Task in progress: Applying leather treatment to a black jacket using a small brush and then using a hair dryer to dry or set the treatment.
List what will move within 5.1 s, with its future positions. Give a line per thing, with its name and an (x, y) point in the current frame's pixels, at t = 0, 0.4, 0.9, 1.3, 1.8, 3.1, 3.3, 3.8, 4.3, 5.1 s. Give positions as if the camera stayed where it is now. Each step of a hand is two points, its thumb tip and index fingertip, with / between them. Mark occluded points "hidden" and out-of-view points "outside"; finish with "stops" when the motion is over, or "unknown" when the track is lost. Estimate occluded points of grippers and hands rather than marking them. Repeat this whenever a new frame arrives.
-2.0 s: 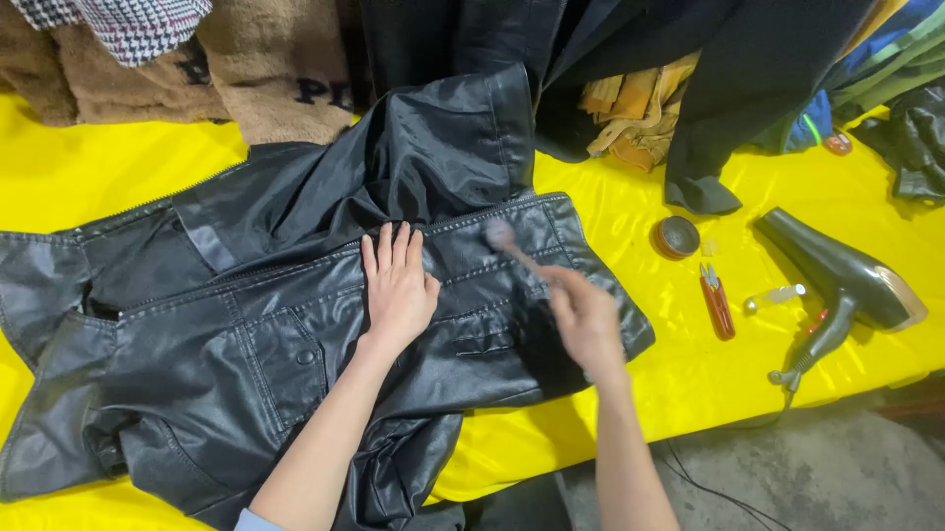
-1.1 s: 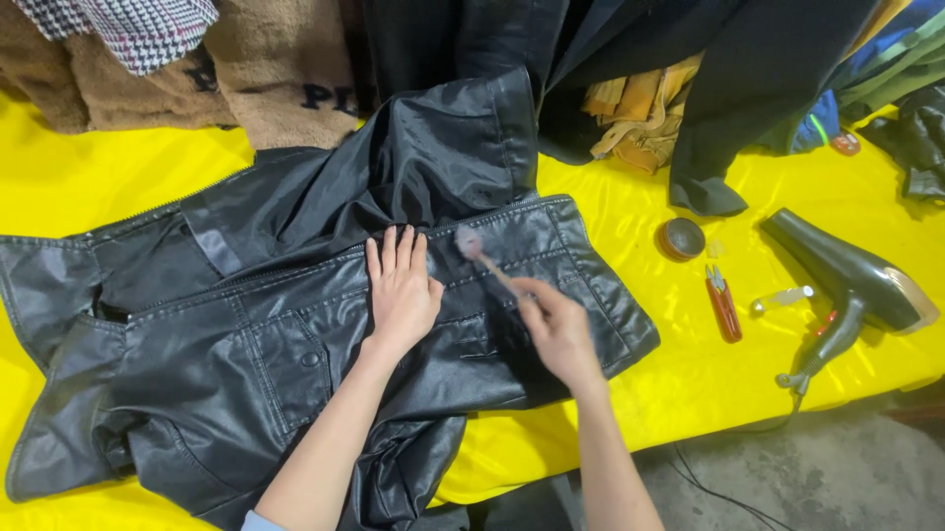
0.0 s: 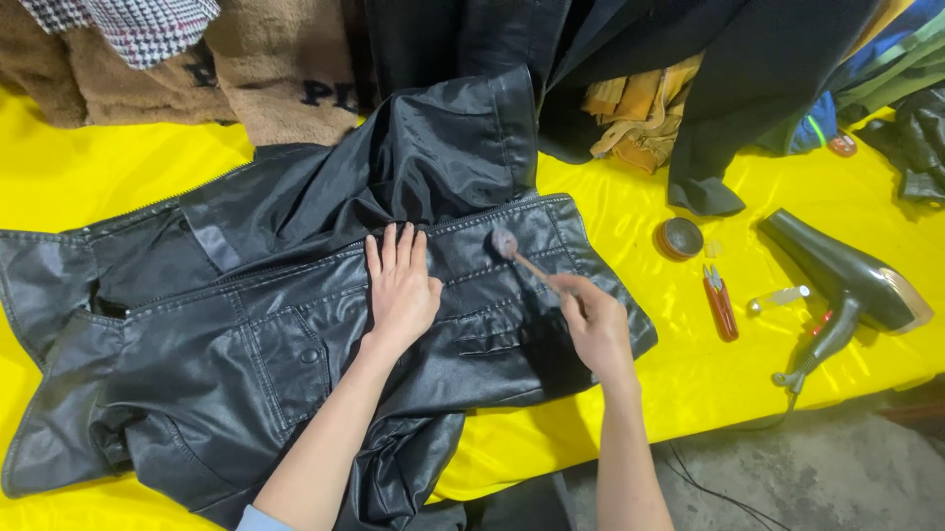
small wooden-handled dauber brush: (529, 265) (524, 266) (543, 257) (562, 256) (556, 268) (553, 265) (559, 251) (548, 249) (652, 243) (706, 262)
right hand: (566, 299)/(551, 281) (564, 298)/(546, 281) (575, 292)/(564, 270) (589, 296)/(579, 271) (593, 305)/(580, 280) (593, 302)/(575, 280) (585, 290)/(574, 266) (568, 288)/(560, 265) (677, 282)/(669, 263) (736, 275)/(724, 267)

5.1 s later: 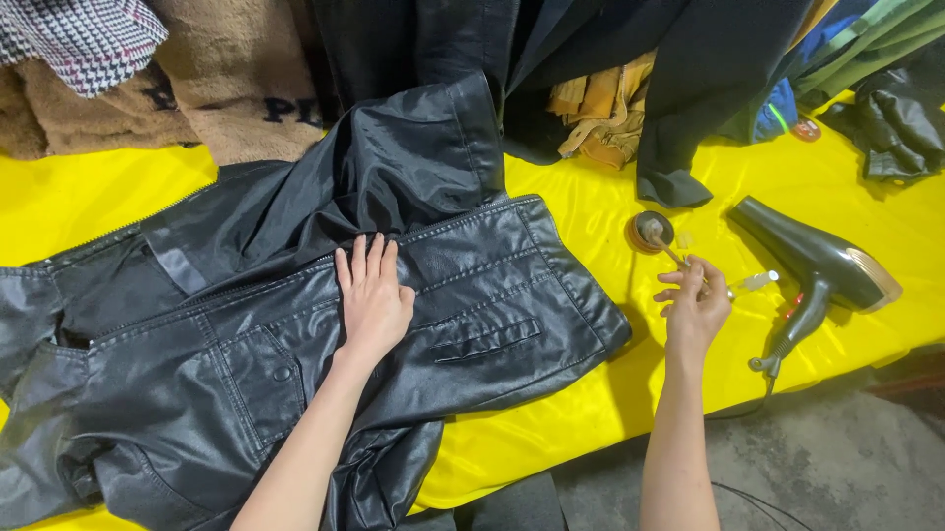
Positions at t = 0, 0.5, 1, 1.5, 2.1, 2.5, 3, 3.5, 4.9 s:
small wooden-handled dauber brush: (672, 254) (669, 255) (670, 255) (686, 252) (517, 258) (500, 270) (485, 272) (480, 271) (479, 283)
right hand: (700, 264)/(690, 257) (682, 271)/(676, 257) (690, 265)/(679, 254) (703, 267)/(696, 255) (543, 283)/(531, 267) (533, 303)/(519, 281) (526, 303)/(508, 283) (517, 300)/(498, 282) (522, 315)/(503, 293)

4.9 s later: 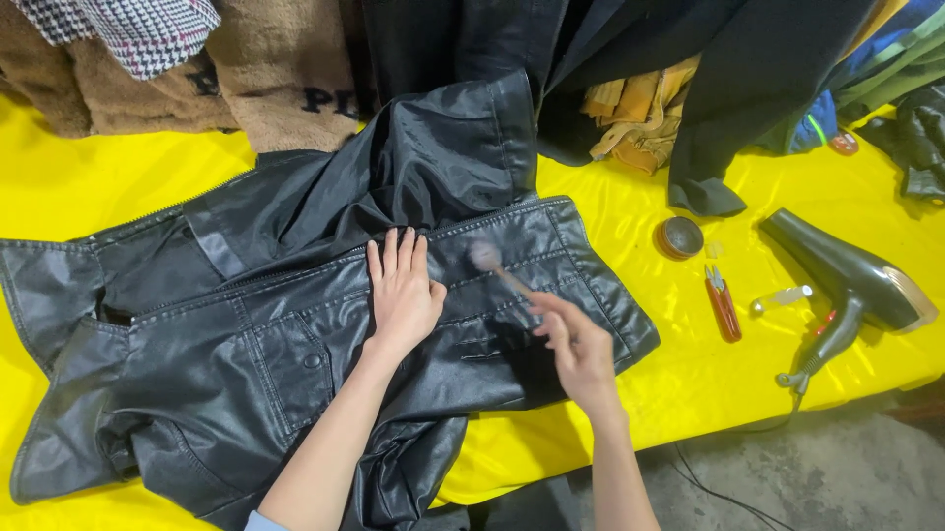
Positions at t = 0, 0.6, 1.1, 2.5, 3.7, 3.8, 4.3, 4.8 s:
small wooden-handled dauber brush: (511, 280) (482, 286) (525, 259) (570, 252) (716, 254) (702, 259) stops
right hand: (553, 315)/(535, 292) (517, 321)/(498, 299) (556, 298)/(544, 275) (596, 287)/(586, 263) (733, 275)/(725, 265) (723, 277)/(713, 267) (728, 279)/(716, 269) (731, 276)/(722, 266)

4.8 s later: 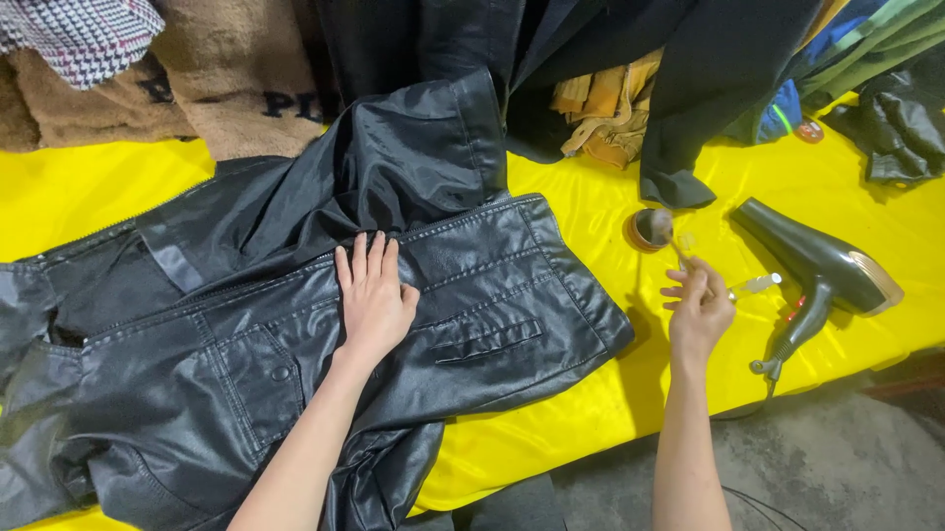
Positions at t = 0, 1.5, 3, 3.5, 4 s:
small wooden-handled dauber brush: (678, 252) (603, 236) (540, 255) (503, 262) (505, 268)
right hand: (701, 269)/(692, 260) (640, 270)/(625, 253) (570, 293)/(557, 271) (540, 298)/(528, 279) (542, 305)/(526, 286)

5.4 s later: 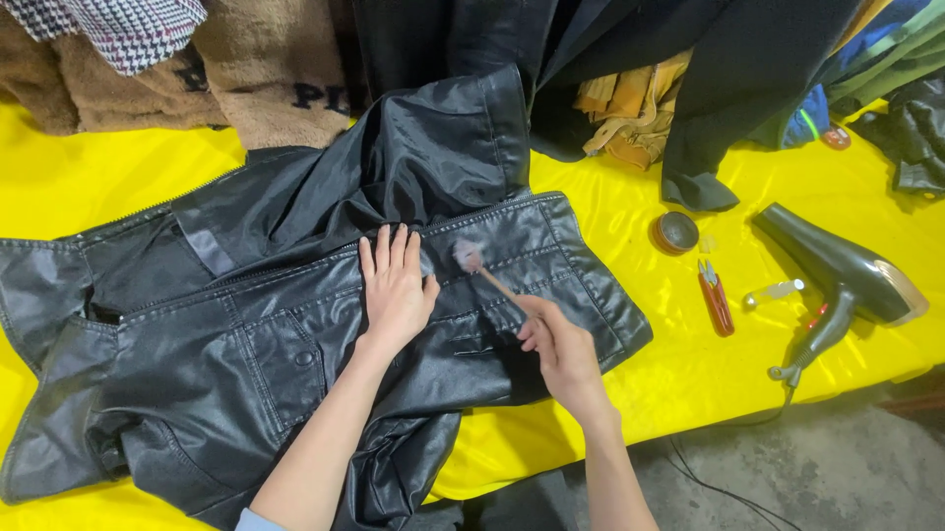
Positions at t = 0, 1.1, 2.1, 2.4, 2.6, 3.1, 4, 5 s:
small wooden-handled dauber brush: (495, 282) (488, 268) (659, 247) (715, 255) (711, 253) (701, 254) (699, 256) (718, 254)
right hand: (539, 322)/(516, 300) (530, 313)/(509, 287) (697, 288)/(695, 268) (758, 287)/(753, 278) (735, 275)/(729, 266) (729, 277)/(719, 264) (727, 280)/(717, 270) (738, 277)/(731, 266)

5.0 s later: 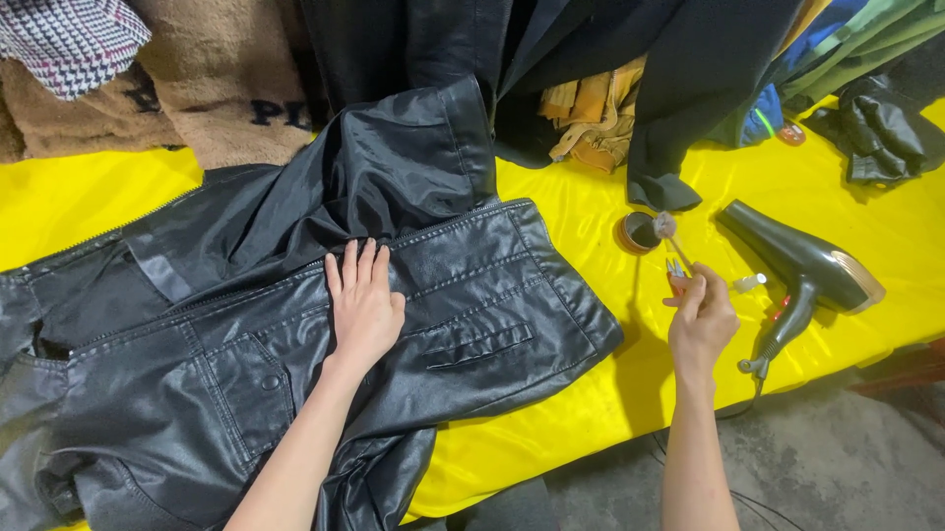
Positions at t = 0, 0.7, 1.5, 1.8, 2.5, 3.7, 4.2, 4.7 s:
small wooden-handled dauber brush: (681, 254) (682, 251) (657, 254) (583, 245) (459, 278) (444, 283) (441, 296) (467, 289)
right hand: (701, 275)/(694, 264) (698, 274)/(691, 261) (682, 273)/(672, 263) (617, 280)/(603, 262) (489, 308)/(479, 292) (488, 313)/(469, 299) (490, 320)/(471, 306) (524, 310)/(503, 297)

